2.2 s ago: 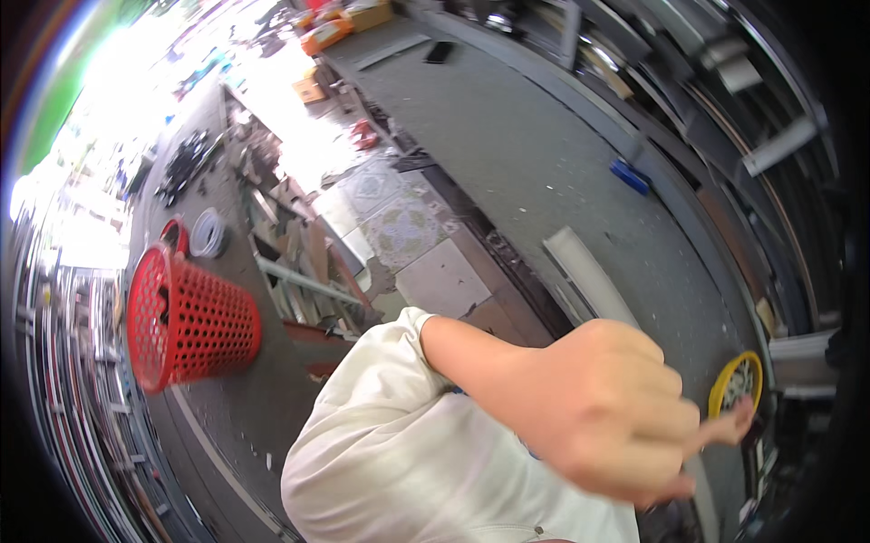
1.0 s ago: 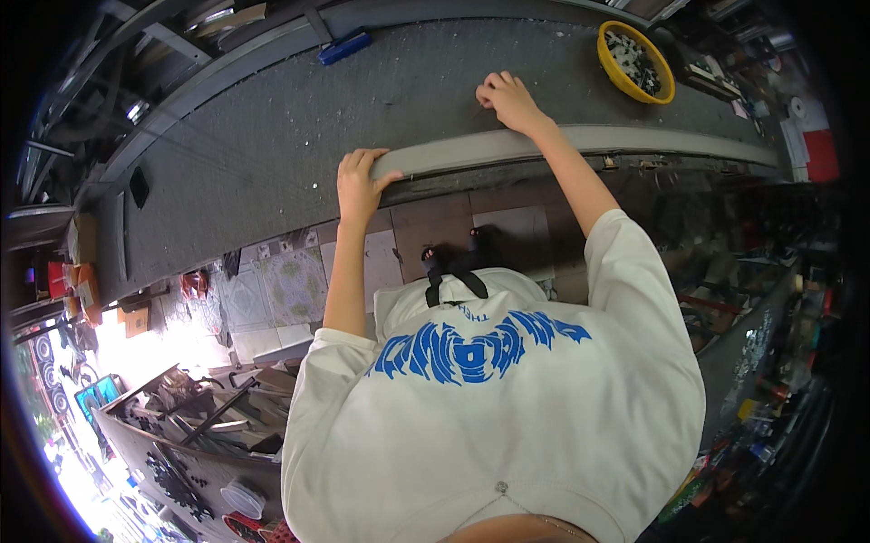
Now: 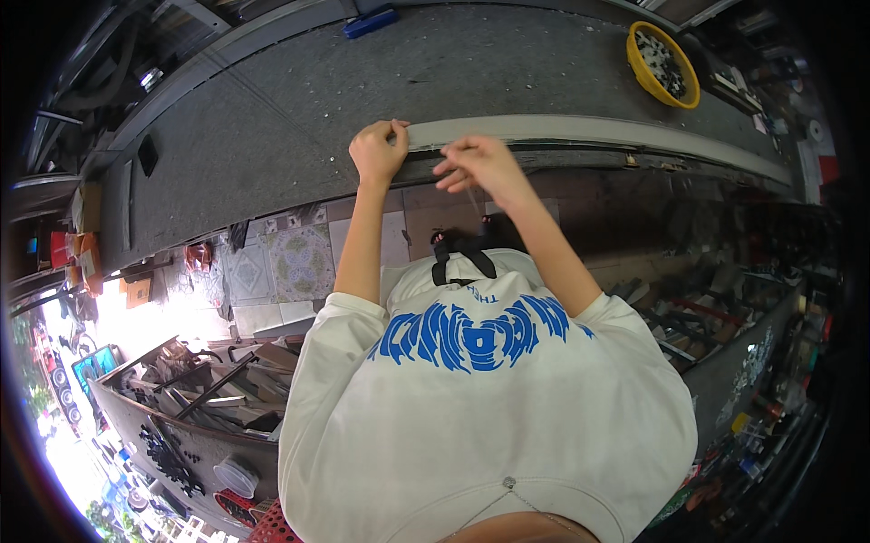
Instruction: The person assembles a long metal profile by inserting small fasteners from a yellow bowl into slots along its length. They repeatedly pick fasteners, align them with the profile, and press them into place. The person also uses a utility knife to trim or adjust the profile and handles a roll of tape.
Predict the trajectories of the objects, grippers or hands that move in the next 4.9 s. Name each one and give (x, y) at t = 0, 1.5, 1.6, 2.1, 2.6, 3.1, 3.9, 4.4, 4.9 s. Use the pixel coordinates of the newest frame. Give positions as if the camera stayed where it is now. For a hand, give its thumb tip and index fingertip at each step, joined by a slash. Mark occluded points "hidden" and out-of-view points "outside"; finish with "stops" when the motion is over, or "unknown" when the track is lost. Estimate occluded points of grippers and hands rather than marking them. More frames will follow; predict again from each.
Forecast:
long grey metal profile: (612, 132) (609, 131) (608, 133) (623, 133) (642, 137) (667, 135) stops
long thin cord: (472, 197) (437, 162) (432, 152) (410, 181) (637, 204) (645, 193) (661, 204) (661, 173) (595, 119)
left hand: (397, 122)/(403, 125) (401, 125)/(406, 126) (402, 126)/(406, 127) (393, 128)/(398, 123) (402, 134)/(403, 124) (571, 146)/(564, 139) (454, 176)/(450, 211) (615, 153)/(596, 153) (541, 85)/(522, 94)
right hand: (448, 146)/(443, 152) (431, 172)/(422, 184) (429, 156)/(420, 168) (418, 179)/(408, 190) (639, 202)/(636, 203) (642, 194)/(642, 195) (798, 232)/(794, 236) (717, 224)/(705, 191) (641, 147)/(631, 148)

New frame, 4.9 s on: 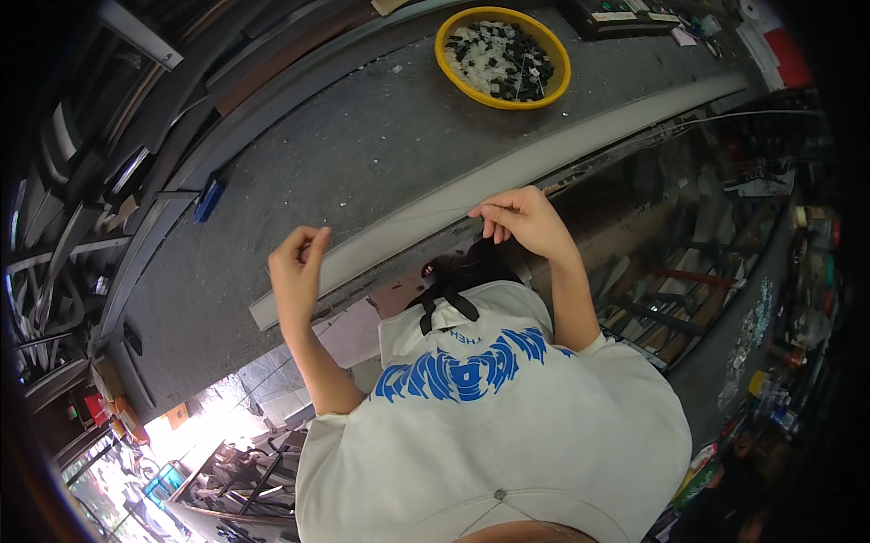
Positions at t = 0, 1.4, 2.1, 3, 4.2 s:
long thin cord: (405, 219) (547, 68) (536, 70) (507, 106) (319, 297)
small black plastic clip: hidden hidden (517, 79) (498, 102) (301, 307)
left hand: (326, 228)/(319, 243) (508, 83)/(499, 82) (503, 74)/(517, 82) (485, 103)/(498, 104) (298, 307)/(300, 299)
right hand: (483, 210)/(472, 215) (556, 69)/(545, 69) (541, 77)/(539, 79) (507, 98)/(506, 100) (331, 285)/(336, 288)

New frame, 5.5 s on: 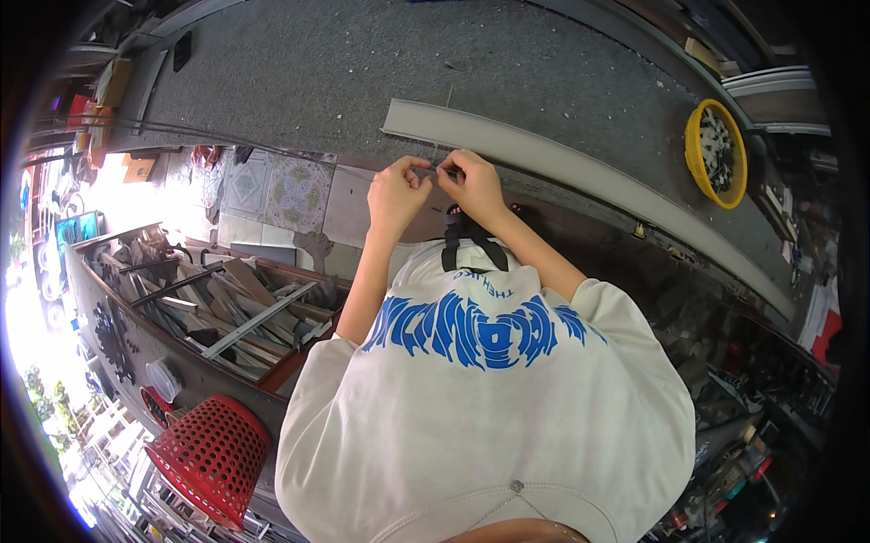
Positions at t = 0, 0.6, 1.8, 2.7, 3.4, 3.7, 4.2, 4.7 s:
long grey metal profile: (618, 187) (618, 187) (617, 190) (618, 185) (634, 208) (624, 216) stops
long thin cord: (435, 160) (432, 160) (431, 149) (451, 72) (490, 27) (630, 97) (601, 94) (439, 62)
left hand: (427, 182)/(424, 167) (427, 177)/(423, 164) (445, 100)/(429, 105) (451, 78)/(441, 81) (441, 85)/(428, 93) (399, 64)/(402, 77) (367, 54)/(359, 55) (438, 77)/(423, 64)
right hand: (440, 173)/(446, 170) (437, 176)/(441, 171) (426, 164)/(424, 169) (452, 78)/(460, 76) outside (767, 146)/(771, 155) (714, 163)/(722, 164) (689, 170)/(691, 168)

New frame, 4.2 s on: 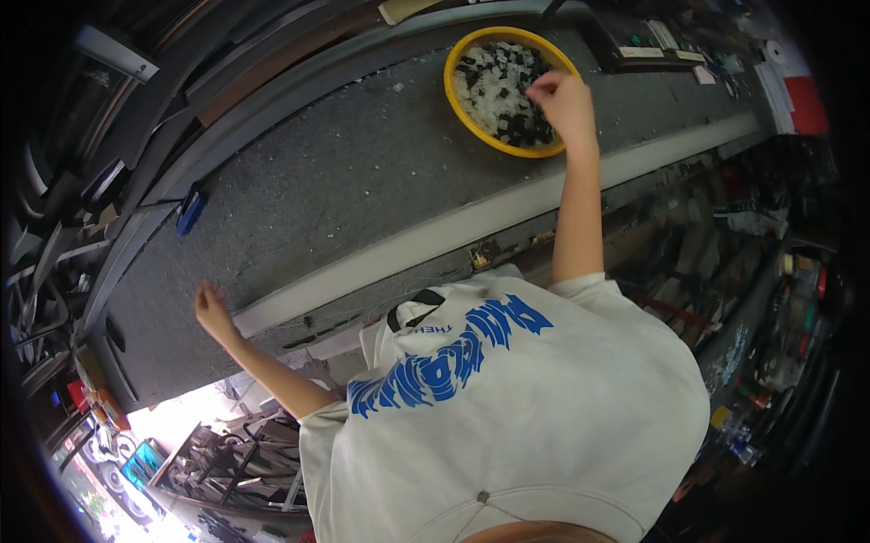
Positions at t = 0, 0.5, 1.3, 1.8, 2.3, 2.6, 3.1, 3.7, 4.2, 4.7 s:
long thin cord: (353, 163) (233, 270) (261, 275) (223, 257) (204, 312) (208, 317) (207, 317) (208, 311) (204, 305) (208, 326)
small translucent plastic clip: hidden hidden hidden hidden (196, 303) (200, 305) (202, 309) (203, 302) (195, 310) (187, 318)
left hand: (203, 285)/(203, 282) (241, 285)/(228, 279) (239, 296)/(247, 281) (156, 317)/(161, 303) (189, 296)/(211, 278) (193, 298)/(213, 288) (194, 302)/(212, 296) (200, 305)/(205, 295) (213, 313)/(209, 293) (211, 328)/(203, 327)
right hand: (531, 92)/(542, 82) (509, 127)/(510, 122) (282, 260)/(293, 255) (331, 184)/(346, 188) (192, 327)/(198, 325) (200, 327)/(206, 326) (201, 325)/(208, 325) (204, 314)/(210, 308) (202, 317)/(204, 312) (206, 317)/(215, 327)

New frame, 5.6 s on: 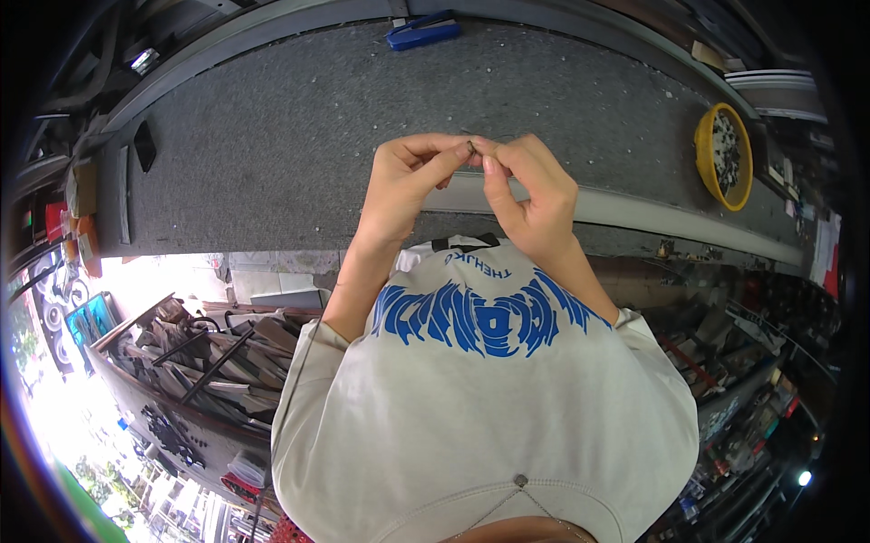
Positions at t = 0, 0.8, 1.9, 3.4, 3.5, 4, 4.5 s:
long thin cord: (472, 148) (482, 140) (485, 170) (493, 175) (490, 175) (475, 152) (464, 166)
small translucent plastic clip: hidden hidden hidden (453, 163) (447, 157) (474, 164) (454, 163)
left hand: (461, 153)/(475, 145) (465, 147)/(474, 127) (482, 168)/(482, 164) (489, 180)/(498, 166) (480, 185)/(489, 171) (464, 158)/(482, 157) (439, 142)/(437, 144)
right hand: (481, 160)/(479, 148) (481, 153)/(480, 140) (487, 174)/(489, 188) (494, 151)/(481, 167) (494, 153)/(487, 176) (478, 162)/(486, 179) (475, 171)/(472, 187)

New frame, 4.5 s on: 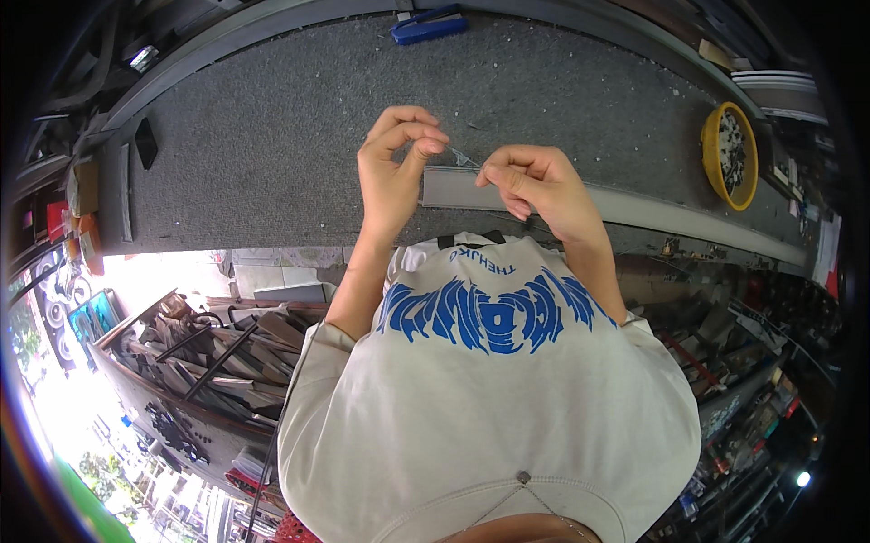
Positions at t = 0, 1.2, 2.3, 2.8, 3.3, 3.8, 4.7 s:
long thin cord: (472, 163) (473, 128) (485, 131) (496, 146) (501, 141) (504, 164) (490, 155)
small translucent plastic clip: (462, 160) hidden hidden hidden hidden hidden (497, 159)
left hand: (447, 139)/(445, 141) (235, 99)/(213, 96) (488, 150)/(485, 142) (502, 169)/(503, 154) (462, 127)/(501, 137) (496, 164)/(497, 152) (452, 140)/(451, 124)
right hand: (484, 169)/(480, 184) (486, 119)/(485, 134) (492, 130)/(488, 126) (506, 144)/(499, 155) (509, 140)/(509, 148) (501, 158)/(510, 167) (507, 156)/(512, 123)

